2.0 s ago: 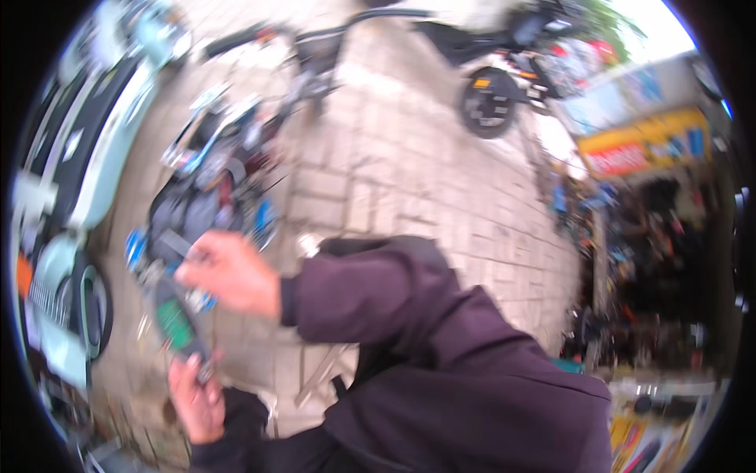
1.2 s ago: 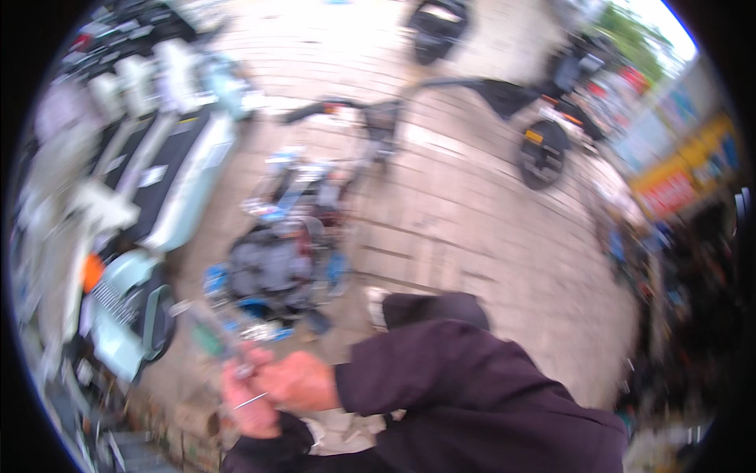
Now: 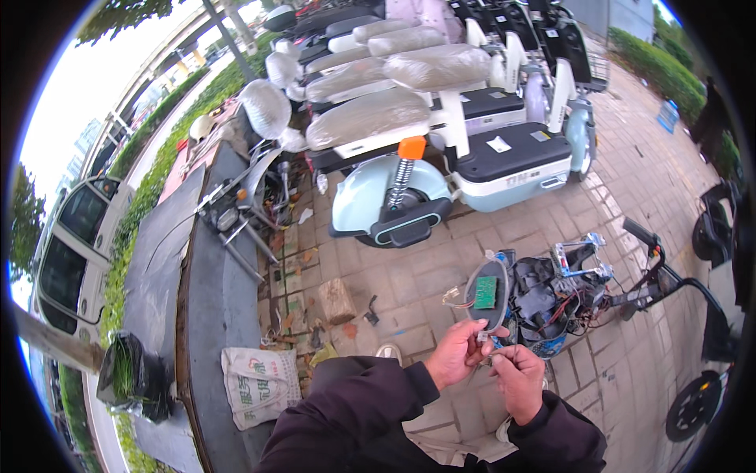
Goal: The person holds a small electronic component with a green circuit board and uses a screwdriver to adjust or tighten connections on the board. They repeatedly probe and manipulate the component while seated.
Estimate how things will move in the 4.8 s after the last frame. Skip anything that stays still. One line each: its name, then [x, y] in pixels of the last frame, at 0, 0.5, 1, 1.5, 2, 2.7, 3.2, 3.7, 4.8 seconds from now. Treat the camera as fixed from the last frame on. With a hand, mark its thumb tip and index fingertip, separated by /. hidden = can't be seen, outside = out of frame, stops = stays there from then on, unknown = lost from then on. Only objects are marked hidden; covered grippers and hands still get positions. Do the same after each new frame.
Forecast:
gray oval housing with green circuit board: [488, 294] [491, 291] [486, 295] [485, 294] [482, 295] [473, 295] [474, 295] [473, 294] [469, 289]
small screwdriver: [515, 354] [504, 344] [512, 344] [510, 346] [502, 341] [502, 343] [499, 341] [499, 338] [492, 341]
left hand: [481, 320]/[498, 329] [486, 318]/[490, 326] [478, 322]/[485, 329] [476, 322]/[481, 330] [469, 322]/[475, 334] [461, 320]/[464, 326] [462, 320]/[465, 328] [457, 313]/[463, 333] [453, 308]/[459, 328]
right hand: [498, 357]/[494, 358] [503, 349]/[501, 351] [495, 350]/[493, 351] [491, 352]/[490, 353] [487, 352]/[483, 350] [485, 349]/[481, 350] [481, 352]/[477, 353] [483, 349]/[476, 348] [476, 348]/[475, 351]

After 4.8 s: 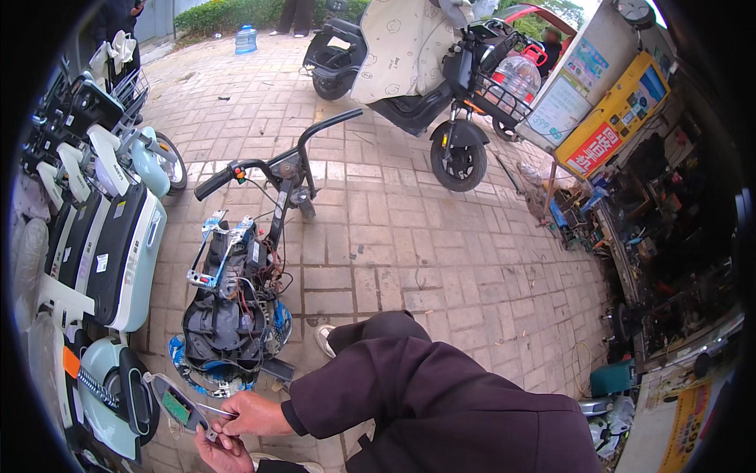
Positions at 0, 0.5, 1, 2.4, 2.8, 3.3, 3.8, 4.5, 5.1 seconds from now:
gray oval housing with green circuit board: [178, 406] [160, 412] [150, 417] [154, 414] [155, 412] [160, 411] [164, 410] stops
small screwdriver: [224, 413] [220, 417] [226, 422] [230, 430] stops
left hand: [193, 426]/[212, 429] [177, 431]/[190, 429] [168, 436]/[174, 424] [172, 434]/[178, 419] [173, 434]/[178, 418] [176, 433]/[183, 419] [180, 432]/[191, 431] stops

